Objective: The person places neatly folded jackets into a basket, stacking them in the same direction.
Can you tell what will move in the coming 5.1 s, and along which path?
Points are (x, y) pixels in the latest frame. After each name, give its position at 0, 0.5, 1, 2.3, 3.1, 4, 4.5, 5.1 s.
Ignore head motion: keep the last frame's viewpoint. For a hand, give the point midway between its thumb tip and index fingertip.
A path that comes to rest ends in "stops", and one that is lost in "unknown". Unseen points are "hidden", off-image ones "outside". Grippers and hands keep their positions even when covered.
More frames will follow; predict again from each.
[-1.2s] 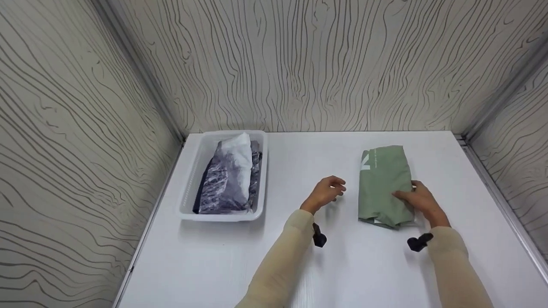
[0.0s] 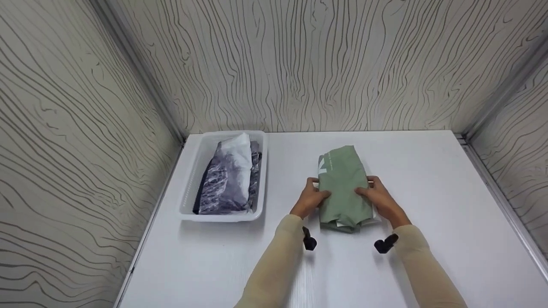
folded green jacket: (343, 188) (339, 190) (335, 188) (315, 164) (293, 155) (263, 154) (249, 151) (234, 152)
left hand: (332, 193) (333, 187) (332, 184) (310, 162) (288, 154) (256, 152) (241, 150) (227, 149)
right hand: (366, 191) (358, 186) (352, 185) (336, 162) (313, 153) (284, 152) (271, 151) (257, 151)

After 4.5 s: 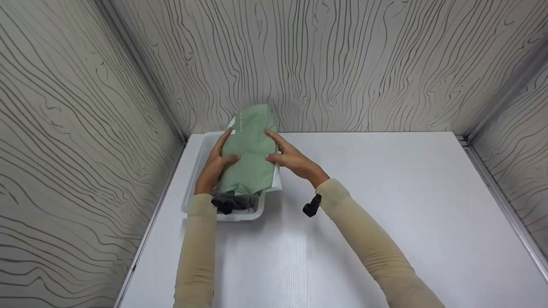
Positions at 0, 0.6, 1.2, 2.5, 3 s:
folded green jacket: (251, 151) (236, 152) (226, 155) (234, 170) (238, 173)
left hand: (243, 149) (229, 149) (219, 153) (238, 172) (254, 177)
right hand: (272, 150) (259, 151) (249, 155) (251, 178) (257, 182)

